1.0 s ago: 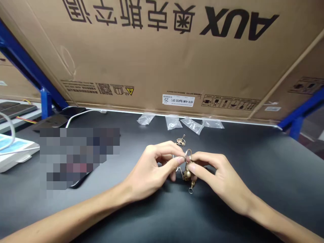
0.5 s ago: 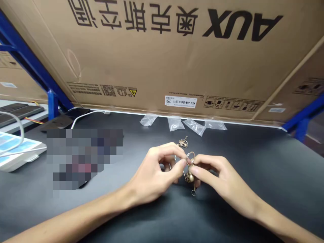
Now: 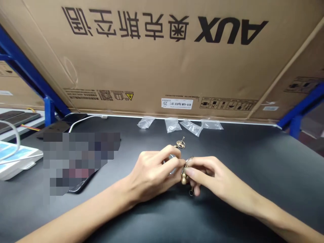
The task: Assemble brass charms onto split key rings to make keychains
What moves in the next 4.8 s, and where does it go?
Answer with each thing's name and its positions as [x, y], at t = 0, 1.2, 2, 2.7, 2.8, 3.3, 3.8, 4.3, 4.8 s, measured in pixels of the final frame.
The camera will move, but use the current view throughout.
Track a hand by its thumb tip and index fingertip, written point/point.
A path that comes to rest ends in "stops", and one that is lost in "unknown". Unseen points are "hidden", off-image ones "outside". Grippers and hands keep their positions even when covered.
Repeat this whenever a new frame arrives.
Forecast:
silver split key ring: [189, 163] [184, 155] [182, 159] [171, 156] [168, 155] [162, 153] [161, 154] [163, 154] [161, 158]
brass charm bunch: [185, 178] [189, 168] [195, 172] [199, 161] [206, 149] [210, 146] hidden hidden hidden
brass gourd charm with pendant: [180, 144] [180, 144] [180, 144] [180, 144] [180, 144] [180, 144] [175, 145] [176, 154] [179, 153]
left hand: [180, 164]/[180, 165] [173, 161]/[176, 161] [180, 158]/[185, 157] [160, 145]/[174, 145] unknown
right hand: [186, 169]/[187, 184] [188, 161]/[191, 182] [183, 169]/[193, 185] [192, 159]/[193, 169] [201, 150]/[199, 154] [200, 143]/[198, 143] [177, 144]/[181, 145] [181, 150]/[181, 151] [177, 158]/[173, 153]

